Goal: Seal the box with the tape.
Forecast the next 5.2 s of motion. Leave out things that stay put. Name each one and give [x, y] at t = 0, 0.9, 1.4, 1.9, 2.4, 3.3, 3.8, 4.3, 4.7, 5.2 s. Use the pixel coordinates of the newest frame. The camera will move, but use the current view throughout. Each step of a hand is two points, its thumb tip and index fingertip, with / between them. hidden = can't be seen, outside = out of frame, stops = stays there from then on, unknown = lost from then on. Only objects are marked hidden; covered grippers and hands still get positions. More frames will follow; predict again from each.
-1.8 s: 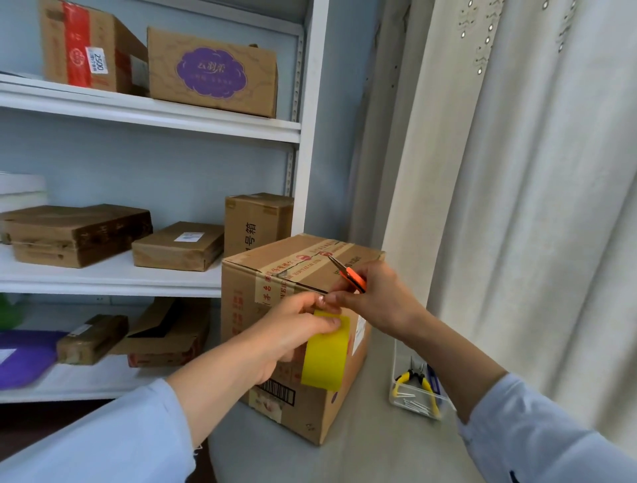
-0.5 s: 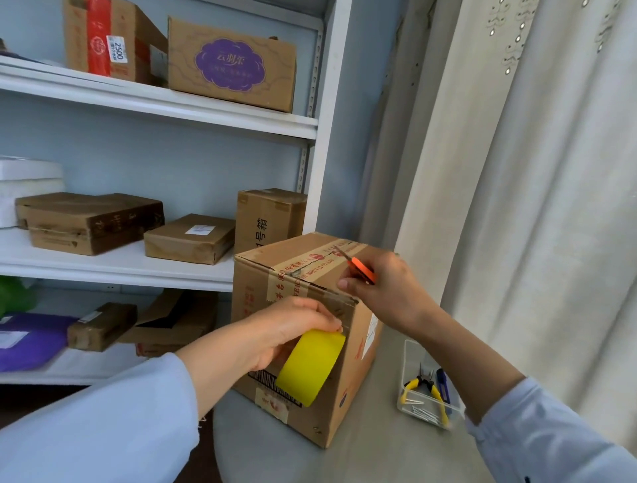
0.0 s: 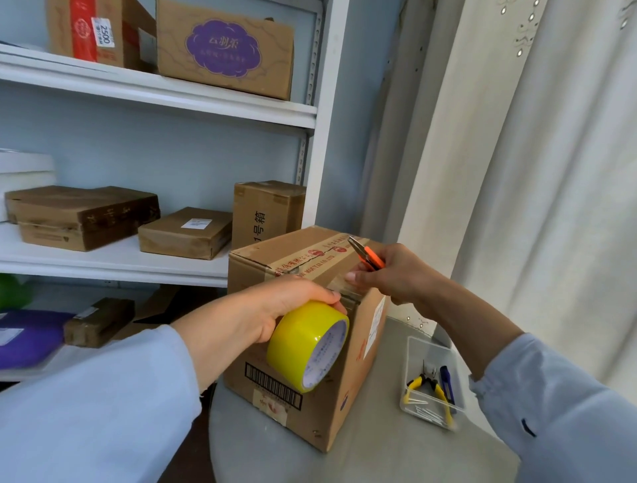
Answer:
large cardboard box with red print: [307, 334] [307, 334] [307, 334] [307, 334] [307, 334] [307, 334] [307, 334] [307, 334] [312, 333] [329, 332]
yellow tape roll: [308, 347] [311, 346] [310, 347] [311, 348] [314, 351] [314, 351] [314, 351] [282, 360] [257, 342] [286, 359]
orange and black snips: [370, 256] [358, 263] [376, 267] [360, 270] [407, 299] [386, 314] [367, 266] [341, 274] [353, 280] [357, 271]
left hand: [342, 299]/[345, 314] [335, 295]/[343, 320] [335, 295]/[340, 321] [335, 294]/[342, 319] [346, 313]/[338, 324] [344, 312]/[338, 322] [347, 307]/[341, 320] [311, 317]/[314, 332] [297, 305]/[295, 316] [322, 316]/[325, 330]
right hand: [347, 278]/[354, 281] [343, 281]/[348, 277] [349, 284]/[360, 293] [338, 277]/[359, 281] [388, 284]/[372, 303] [358, 301]/[352, 327] [362, 264]/[359, 275] [333, 269]/[337, 279] [340, 284]/[347, 265] [346, 266]/[354, 268]

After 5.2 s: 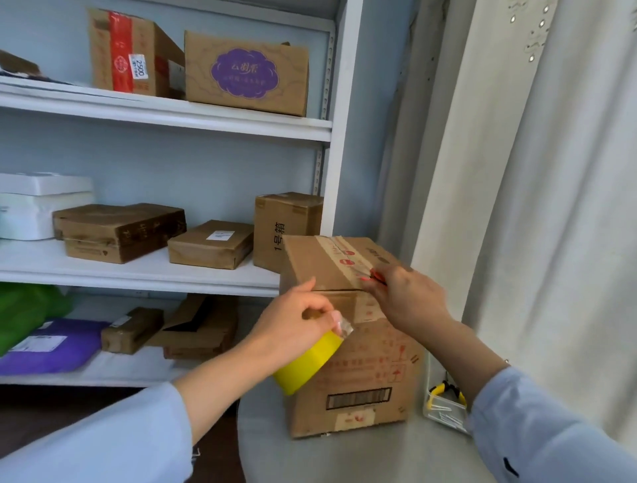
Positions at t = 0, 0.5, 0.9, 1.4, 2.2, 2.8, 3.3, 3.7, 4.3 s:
large cardboard box with red print: [348, 337] [353, 345] [350, 339] [358, 342] [337, 355] stops
yellow tape roll: [309, 361] [329, 348] [291, 352] [324, 388] [386, 378] [389, 368] [389, 389] [399, 387] [351, 392]
orange and black snips: [374, 278] [377, 281] [374, 291] [390, 302] [424, 305] [444, 278] [436, 285] [451, 284] [401, 288]
left hand: [341, 320]/[344, 333] [351, 299]/[361, 308] [322, 319]/[328, 328] [350, 355]/[361, 362] [407, 352]/[407, 339] [416, 335]/[408, 320] [410, 341]/[418, 332] [428, 334]/[428, 345] [384, 353]/[383, 355]
right hand: [363, 273]/[371, 275] [341, 296]/[353, 311] [350, 292]/[348, 288] [368, 302]/[374, 288] [391, 318]/[394, 319] [406, 295]/[412, 299] [398, 301]/[404, 303] [417, 302]/[425, 306] [372, 302]/[387, 309]

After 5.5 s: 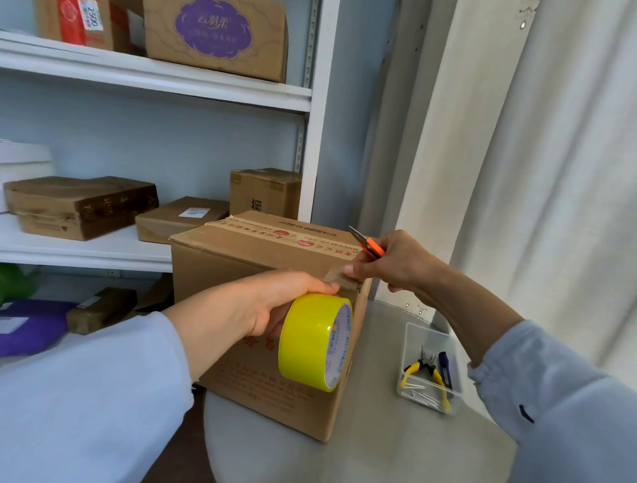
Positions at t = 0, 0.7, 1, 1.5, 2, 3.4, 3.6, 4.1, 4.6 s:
yellow tape roll: [316, 341] [317, 346] [316, 345] [316, 347] [322, 349] [319, 347] [318, 346] [316, 345] [297, 384]
orange and black snips: [371, 245] [368, 260] [360, 257] [367, 266] [362, 269] [393, 301] [406, 273] [350, 272] [342, 264]
left hand: [342, 293]/[335, 306] [339, 292]/[339, 308] [341, 289]/[339, 303] [340, 291]/[340, 305] [342, 295]/[342, 307] [345, 303]/[339, 310] [339, 296]/[342, 312] [339, 294]/[337, 305] [306, 323]/[318, 342]
right hand: [342, 268]/[356, 274] [346, 273]/[348, 280] [330, 262]/[345, 274] [341, 279]/[345, 280] [344, 281]/[348, 283] [357, 295]/[354, 316] [361, 261]/[361, 274] [324, 261]/[325, 274] [323, 256]/[320, 272]

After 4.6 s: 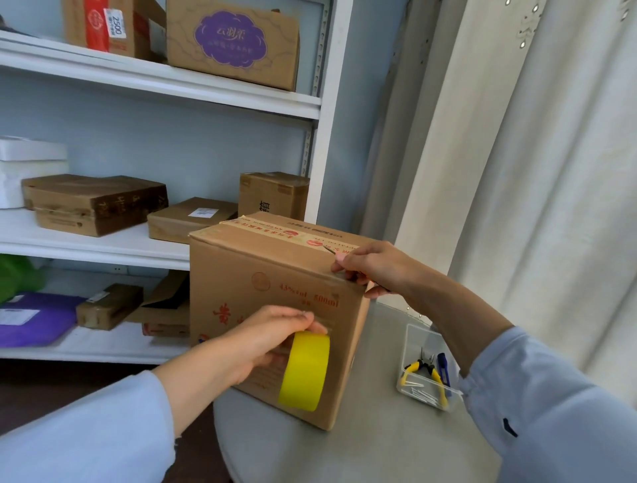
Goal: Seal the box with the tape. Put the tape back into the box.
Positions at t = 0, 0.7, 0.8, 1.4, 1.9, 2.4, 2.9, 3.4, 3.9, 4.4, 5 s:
large cardboard box with red print: [279, 317] [280, 311] [282, 305] [292, 297] stops
yellow tape roll: [305, 370] [321, 362] [332, 353] [372, 352] [396, 419] [402, 421] [411, 412] [417, 410] [444, 351] [455, 320] [433, 348]
orange and black snips: [348, 261] [369, 260] [375, 259] [388, 301] [398, 354] [414, 380] [436, 371] [429, 385] [449, 333] [457, 310] [428, 346]
left hand: [313, 315]/[325, 333] [328, 306]/[336, 318] [339, 302]/[346, 313] [373, 323]/[373, 321] [394, 374]/[394, 373] [397, 392]/[393, 373] [400, 390]/[402, 386] [405, 387]/[406, 382] [433, 322]/[433, 325] [413, 347]/[415, 336] [417, 362]/[412, 330]
right hand: [332, 253]/[328, 268] [357, 259]/[355, 263] [362, 257]/[365, 258] [365, 311]/[378, 320] [377, 363]/[389, 373] [398, 380]/[411, 395] [421, 378]/[425, 369] [416, 389]/[410, 384] [435, 325]/[432, 333] [441, 310]/[449, 314] [411, 357]/[423, 337]

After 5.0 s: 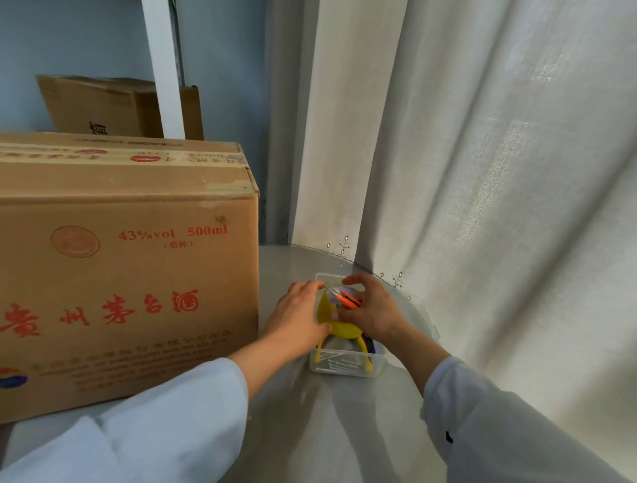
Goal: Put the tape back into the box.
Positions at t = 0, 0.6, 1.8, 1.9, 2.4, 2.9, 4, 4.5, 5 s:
large cardboard box with red print: [105, 279] [105, 279] [105, 279] [105, 279] [105, 279] [93, 286] [115, 294] [127, 289] [189, 271]
yellow tape roll: [340, 314] [343, 317] [333, 327] stops
orange and black snips: [344, 298] [378, 315] hidden hidden hidden hidden hidden hidden [372, 343]
left hand: [331, 322]/[324, 280] [347, 315]/[336, 311] [288, 348]/[297, 312] [263, 356]/[283, 323] [145, 350]/[172, 335] outside outside/[1, 255] [60, 211]/[80, 156] [104, 213]/[78, 154]
right hand: [323, 317]/[338, 287] [381, 313]/[387, 294] [315, 332]/[320, 309] [313, 351]/[312, 313] [273, 290]/[282, 259] [188, 212]/[201, 158] [107, 173]/[174, 153] [92, 240]/[134, 183] [292, 211]/[298, 178]

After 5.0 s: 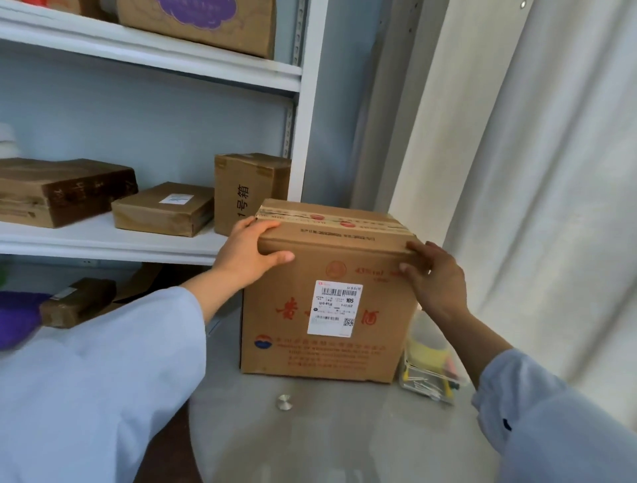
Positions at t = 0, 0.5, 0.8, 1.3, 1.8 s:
large cardboard box with red print: [330, 294] [323, 286] [321, 282] [326, 283] [326, 283]
clear plastic lidded tool box: [431, 361] [431, 361] [431, 361] [426, 341] [423, 341]
left hand: [293, 251]/[279, 216] [301, 247]/[298, 205] [359, 264]/[375, 211] [359, 271]/[381, 227] [359, 267]/[381, 219]
right hand: [400, 263]/[405, 241] [398, 253]/[406, 225] [430, 288]/[432, 264] [400, 351]/[418, 330] [401, 332]/[423, 305]

